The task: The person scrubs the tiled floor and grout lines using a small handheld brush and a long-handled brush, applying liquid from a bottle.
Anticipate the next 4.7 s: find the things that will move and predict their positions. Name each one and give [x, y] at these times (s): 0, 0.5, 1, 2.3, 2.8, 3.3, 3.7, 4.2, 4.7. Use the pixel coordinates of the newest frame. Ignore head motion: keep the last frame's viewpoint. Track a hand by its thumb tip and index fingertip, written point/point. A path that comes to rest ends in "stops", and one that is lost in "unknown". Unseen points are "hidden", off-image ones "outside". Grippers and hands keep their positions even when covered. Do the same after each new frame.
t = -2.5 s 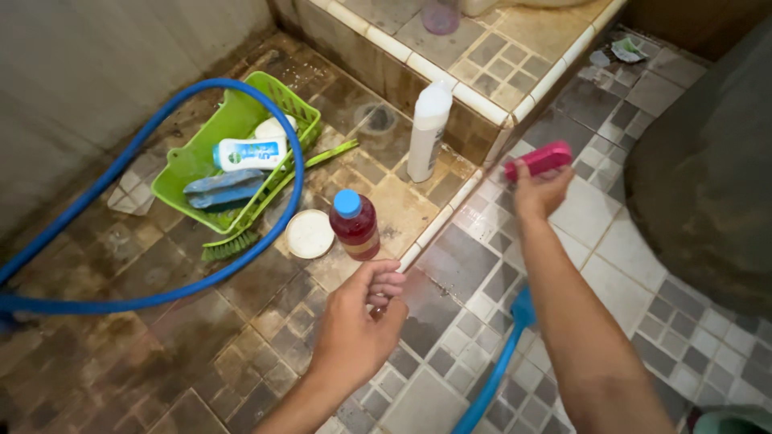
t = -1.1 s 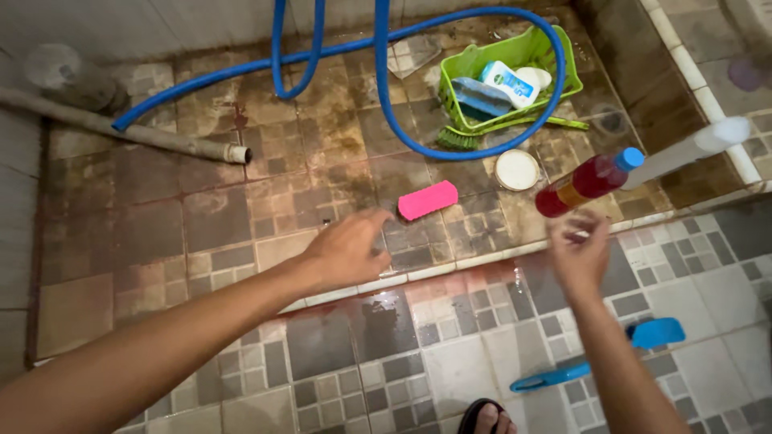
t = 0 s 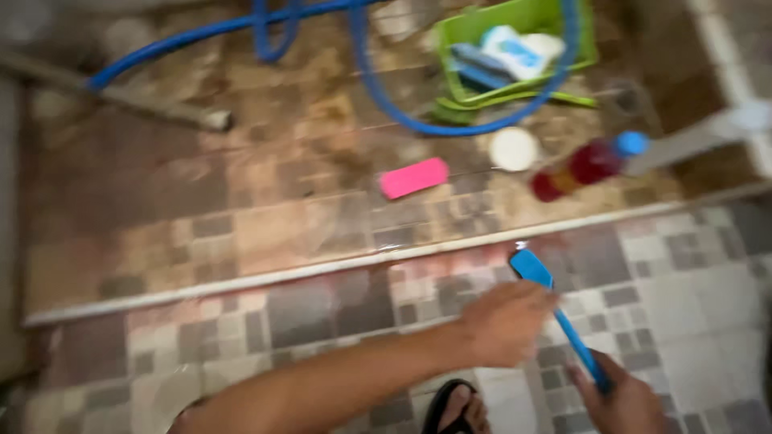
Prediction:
blue long-handled brush: [567, 328] [473, 261] [332, 291] [276, 306] [177, 333] [283, 312] [197, 321] [191, 335] [198, 335]
left hand: [530, 339]/[555, 297] [423, 287]/[429, 252] [198, 383]/[195, 428] [130, 343]/[126, 345] [58, 350]/[58, 354] [131, 341]/[134, 341] [74, 348]/[76, 358] [103, 355]/[111, 360] [75, 367]/[69, 371]
right hand: [574, 372]/[586, 356] [418, 285]/[416, 266] [221, 330]/[235, 316] [213, 358]/[229, 361] [26, 402]/[62, 413] [199, 372]/[219, 380] [62, 394]/[94, 396] [86, 399]/[117, 411] [76, 404]/[119, 398]

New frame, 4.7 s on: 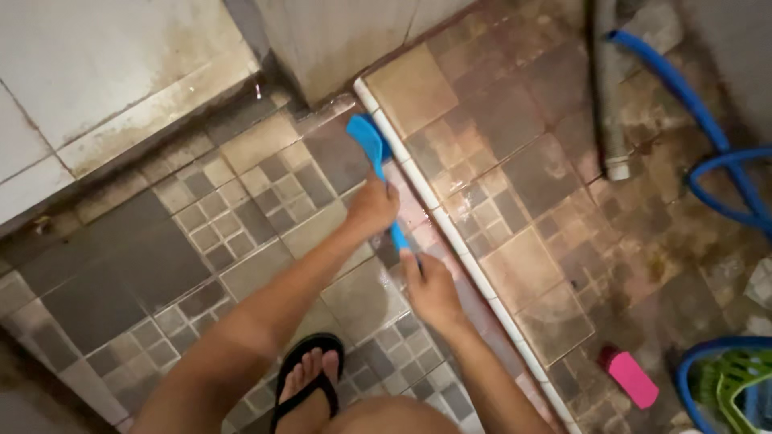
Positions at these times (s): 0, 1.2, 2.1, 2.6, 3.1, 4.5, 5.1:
blue long-handled brush: [392, 217] [391, 222] [412, 271] [378, 198] [396, 230] [367, 199] [381, 226]
left hand: [392, 184]/[378, 171] [396, 203]/[380, 193] [420, 250]/[387, 222] [384, 184]/[371, 175] [401, 199]/[393, 189] [373, 176]/[360, 171] [388, 196]/[371, 181]
right hand: [407, 248]/[412, 271] [396, 261]/[401, 280] [417, 314]/[415, 339] [385, 237]/[384, 257] [407, 274]/[405, 289] [369, 233]/[369, 249] [378, 264]/[383, 282]

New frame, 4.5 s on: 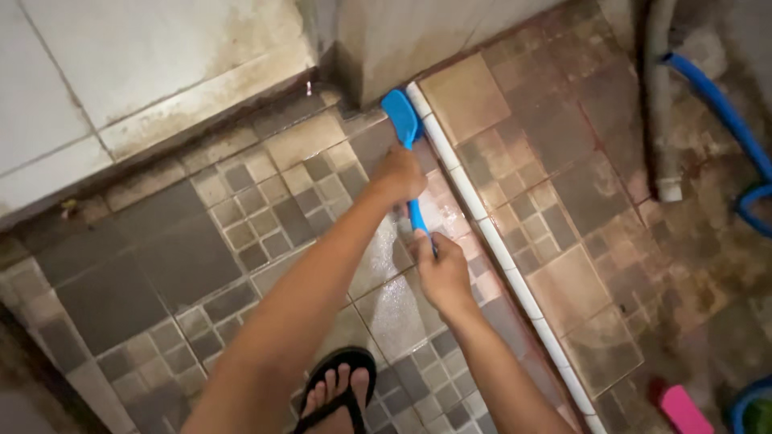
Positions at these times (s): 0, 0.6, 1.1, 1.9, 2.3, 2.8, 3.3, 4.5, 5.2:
blue long-handled brush: [413, 199] [422, 228] [417, 234] [468, 283] [488, 323] outside outside [498, 428] [444, 318]
left hand: [416, 176]/[401, 171] [427, 198]/[409, 182] [423, 210]/[415, 218] [474, 257]/[456, 245] [500, 270]/[481, 268] [547, 405]/[536, 408] [540, 408]/[548, 432] [495, 380]/[498, 381] [451, 275]/[452, 276]
right hand: [420, 233]/[415, 250] [425, 266]/[427, 285] [419, 273]/[404, 288] [482, 332]/[473, 337] [506, 388]/[498, 392] outside outside outside [451, 371]/[444, 382]

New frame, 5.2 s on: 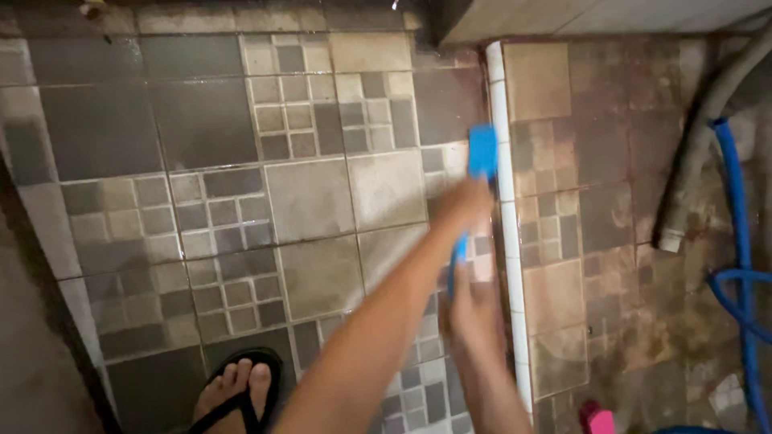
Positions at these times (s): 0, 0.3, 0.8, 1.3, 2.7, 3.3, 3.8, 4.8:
blue long-handled brush: [466, 227] [468, 228] [484, 211] [503, 363] [522, 252] [525, 318] outside outside
left hand: [484, 191]/[480, 196] [487, 191]/[485, 190] [501, 152]/[496, 180] [528, 317]/[524, 340] [551, 189]/[531, 212] [567, 268]/[550, 255] outside outside
right hand: [464, 273]/[448, 285] [464, 273]/[446, 302] [484, 251]/[463, 271] [490, 414]/[472, 428] [522, 300]/[503, 326] [524, 367]/[507, 369] outside outside

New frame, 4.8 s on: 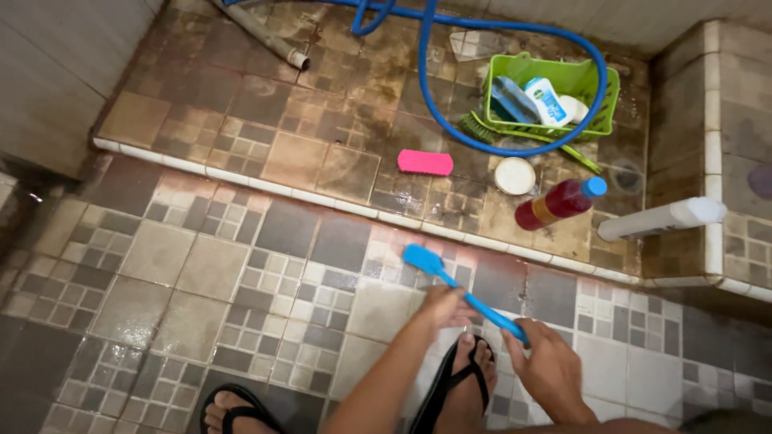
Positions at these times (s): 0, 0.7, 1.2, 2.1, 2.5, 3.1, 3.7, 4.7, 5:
blue long-handled brush: [473, 301] [479, 263] [376, 249] [381, 252] [303, 218] [262, 205] [321, 225] [349, 237] [403, 267]
left hand: [462, 287]/[468, 295] [430, 222]/[427, 233] [323, 203]/[314, 202] [311, 213]/[280, 209] [236, 186]/[222, 191] [182, 171]/[186, 180] [250, 188]/[240, 193] [287, 200]/[278, 200] [339, 229]/[323, 225]
right hand: [508, 332]/[518, 328] [468, 258]/[474, 247] [335, 241]/[336, 228] [329, 257]/[330, 256] [250, 214]/[263, 230] [211, 205]/[230, 216] [265, 227]/[277, 238] [312, 236]/[318, 246] [367, 270]/[370, 275]

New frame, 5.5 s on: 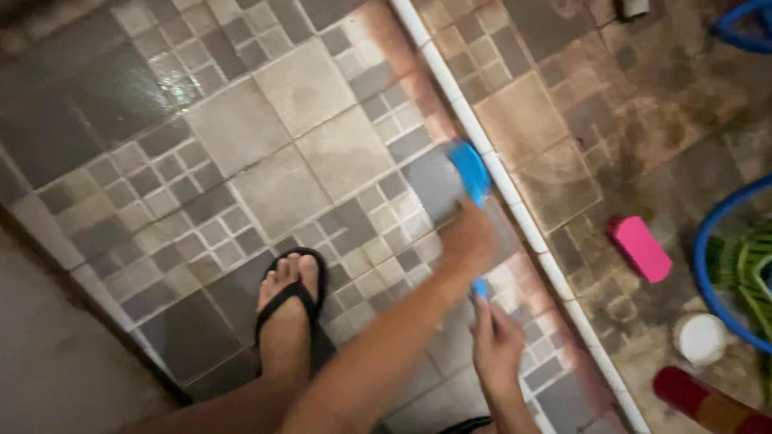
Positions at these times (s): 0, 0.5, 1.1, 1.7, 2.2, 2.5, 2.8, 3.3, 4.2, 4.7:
blue long-handled brush: [476, 256] [435, 188] [490, 291] [490, 303] [523, 379] [551, 390] stops
bottle of red liquid with blue cap: [709, 404] [709, 404] [709, 404] [709, 404] [709, 404] [680, 401] [618, 346] [510, 262] [465, 255] [456, 258]
left hand: [481, 219]/[470, 210] [440, 160]/[429, 150] [490, 260]/[473, 240] [527, 300]/[500, 266] outside outside outside [627, 342]/[651, 327] [499, 291]/[530, 265] [532, 269]/[505, 230]
right hand: [484, 305]/[476, 312] [439, 238]/[439, 248] [482, 339]/[478, 331] [520, 391]/[514, 392] outside outside outside [550, 344]/[594, 301] [457, 287]/[515, 263] [450, 281]/[512, 267]

